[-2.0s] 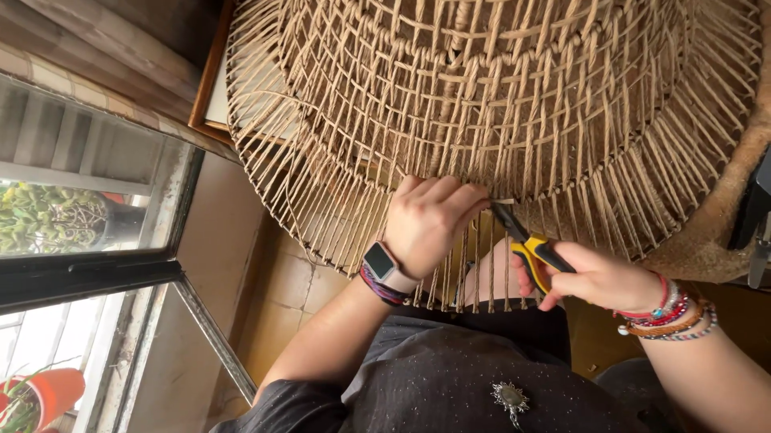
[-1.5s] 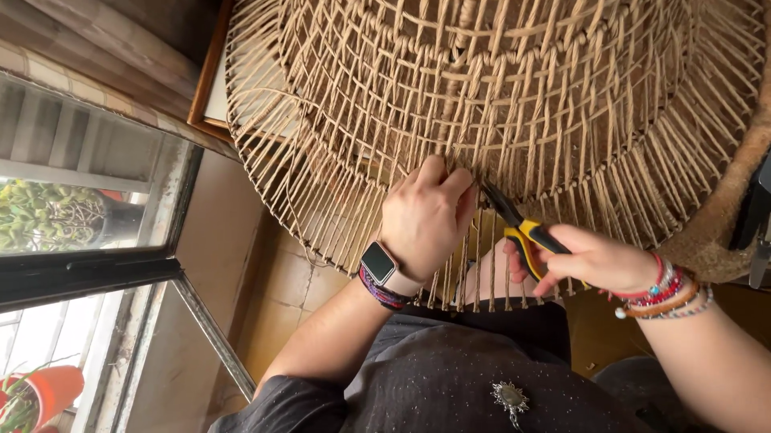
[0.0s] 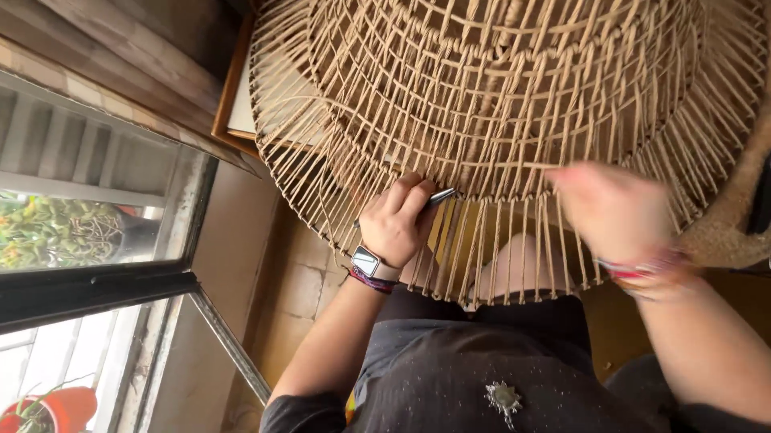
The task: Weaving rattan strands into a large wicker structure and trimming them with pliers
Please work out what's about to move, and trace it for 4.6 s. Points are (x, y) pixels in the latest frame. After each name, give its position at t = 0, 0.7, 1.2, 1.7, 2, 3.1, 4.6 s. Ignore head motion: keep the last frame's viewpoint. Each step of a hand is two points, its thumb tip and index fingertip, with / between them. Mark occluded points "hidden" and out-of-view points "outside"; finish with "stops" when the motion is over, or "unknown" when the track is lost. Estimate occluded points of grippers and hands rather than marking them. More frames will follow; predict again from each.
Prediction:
long thin rattan strand: (536, 167) (608, 159) (523, 167) (567, 162) (521, 167) (593, 167) (571, 163)
right hand: (550, 174)/(554, 184) (635, 173)/(640, 176) (523, 175)/(533, 173) (602, 183)/(603, 166) (524, 172)/(531, 171) (643, 183)/(651, 198) (622, 174)/(626, 161)

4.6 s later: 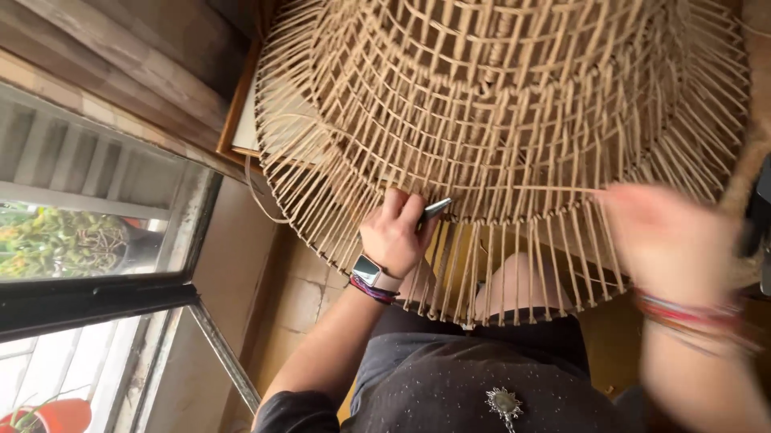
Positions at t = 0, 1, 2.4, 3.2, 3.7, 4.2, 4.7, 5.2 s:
yellow and black needle-nose pliers: (428, 213) (424, 215) (361, 192) (397, 214) (347, 209) (350, 197) (360, 214) (408, 224)
long thin rattan strand: (560, 189) (563, 187) (550, 196) (536, 190) (535, 192) (543, 196) (547, 190) (556, 185)
left hand: (437, 210)/(418, 211) (432, 211)/(417, 210) (340, 186)/(348, 133) (385, 215)/(403, 198) (346, 206)/(368, 182) (355, 178)/(364, 128) (370, 202)/(374, 148) (406, 231)/(426, 198)
right hand: (608, 201)/(613, 188) (591, 196)/(590, 186) (605, 207)/(619, 201) (560, 207)/(567, 204) (558, 205)/(561, 197) (564, 193)/(599, 221) (567, 187)/(606, 216) (573, 180)/(609, 210)

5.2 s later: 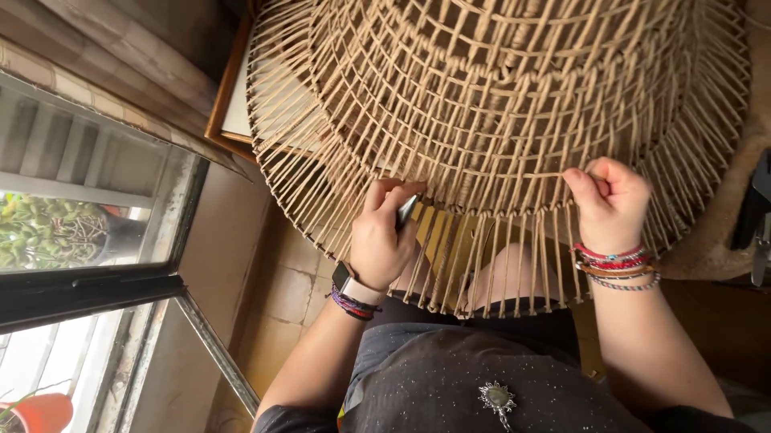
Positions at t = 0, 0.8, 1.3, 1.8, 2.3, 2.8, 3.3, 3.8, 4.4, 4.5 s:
yellow and black needle-nose pliers: (404, 213) (507, 268) (389, 261) (478, 298) (448, 265) (374, 242) (455, 271) (497, 288) (523, 286) (533, 273)
long thin rattan strand: (552, 176) (595, 276) (534, 278) (355, 271) (325, 292) (516, 237) (433, 240) (413, 249) (546, 214) (550, 206)
left hand: (401, 220)/(423, 186) (529, 264)/(529, 253) (408, 249)/(388, 271) (508, 299)/(494, 274) (432, 279)/(447, 265) (392, 235)/(376, 233) (474, 270)/(473, 265) (519, 283)/(514, 273) (548, 235)/(562, 243) (548, 227)/(563, 236)
right hand: (569, 170)/(603, 201) (653, 298)/(660, 293) (656, 297)/(656, 295) (518, 295)/(519, 285) (555, 276)/(552, 277) (618, 246)/(621, 246) (550, 260)/(549, 250) (533, 281)/(533, 269) (498, 325)/(508, 265) (534, 296)/(520, 250)

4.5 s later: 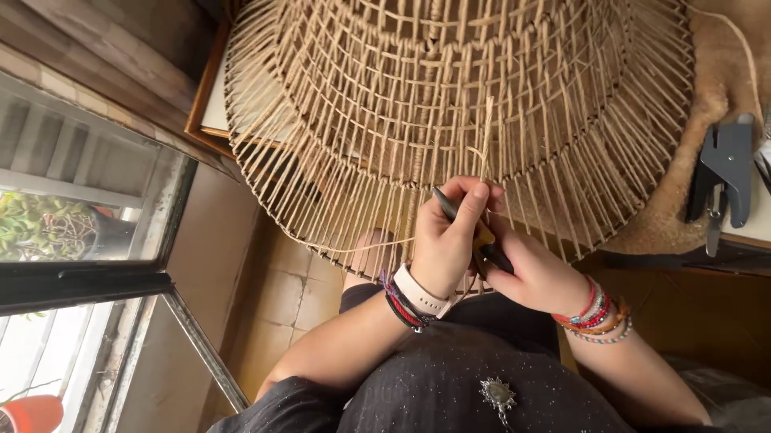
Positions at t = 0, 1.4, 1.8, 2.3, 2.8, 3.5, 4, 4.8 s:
yellow and black needle-nose pliers: (479, 235) (629, 79) (639, 57) (645, 66) (513, 147) (385, 176) (354, 184) (439, 223)
large woven wicker lampshade: (459, 99) (451, 102) (445, 99) (453, 94) (453, 107) (461, 115) stops
long thin rattan strand: (484, 166) (432, 145) (439, 163) (409, 165) (314, 115) (304, 121) (326, 133) (396, 171)
left hand: (484, 185)/(499, 193) (421, 154)/(415, 160) (416, 149)/(408, 174) (380, 135)/(373, 166) (300, 76)/(294, 96) (282, 115)/(288, 113) (325, 105)/(311, 108) (360, 157)/(367, 129)
right hand: (486, 260)/(473, 219) (611, 98)/(607, 92) (616, 75)/(612, 68) (607, 90)/(613, 73) (498, 150)/(509, 122) (377, 221)/(375, 208) (355, 225)/(339, 223) (441, 253)/(444, 255)

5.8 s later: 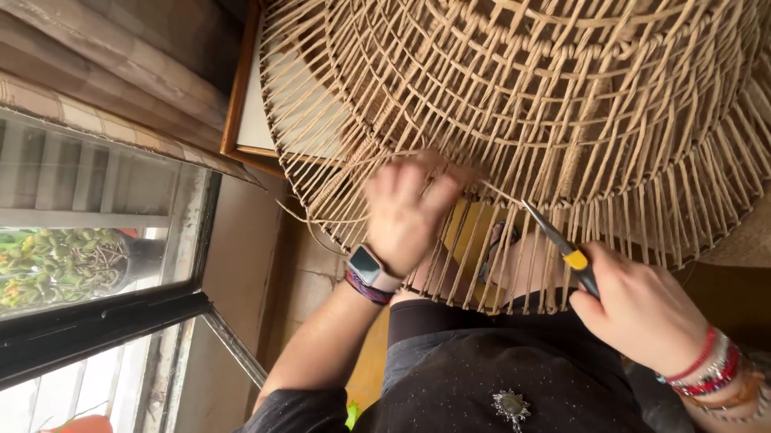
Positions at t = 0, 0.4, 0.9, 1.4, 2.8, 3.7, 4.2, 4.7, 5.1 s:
yellow and black needle-nose pliers: (572, 256) (535, 241) (589, 238) (565, 238) (588, 226) (621, 219) (744, 200) (616, 253) (484, 230)
long thin rattan strand: (502, 194) (395, 165) (517, 185) (409, 196) (427, 186) (588, 182) (641, 156) (698, 162) (595, 176)
left hand: (437, 177)/(460, 168) (478, 187)/(467, 186) (502, 204)/(480, 156) (501, 197)/(491, 196) (545, 198)/(520, 198) (567, 192)/(563, 191) (541, 220)/(537, 210) (641, 246)/(637, 243) (492, 210)/(495, 196)
right hand: (587, 284)/(588, 286) (542, 265)/(514, 266) (604, 258)/(604, 253) (575, 260)/(550, 265) (608, 255)/(600, 263) (648, 243)/(620, 252) (746, 217)/(765, 211) (609, 278)/(607, 234) (602, 183)/(626, 180)

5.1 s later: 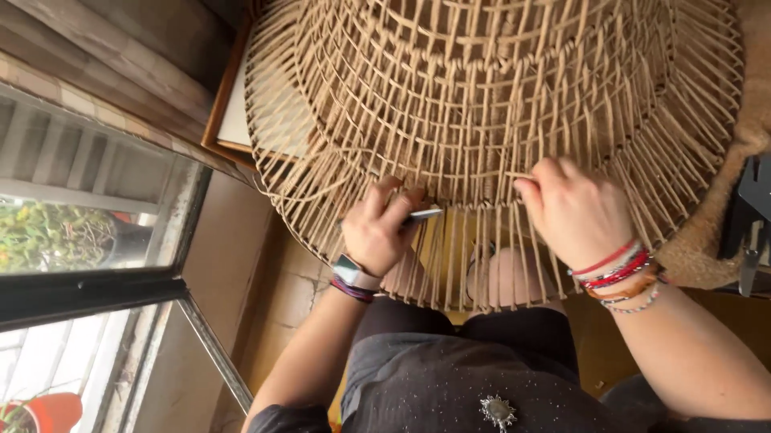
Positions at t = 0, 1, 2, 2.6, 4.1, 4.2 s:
long thin rattan strand: (512, 176) (588, 173) (521, 162) (565, 171) (580, 168) (560, 166)
right hand: (515, 181)/(539, 181) (684, 171)/(682, 179) (526, 166)/(538, 176) (634, 187)/(627, 185) (681, 159)/(668, 169) (606, 171)/(611, 162)

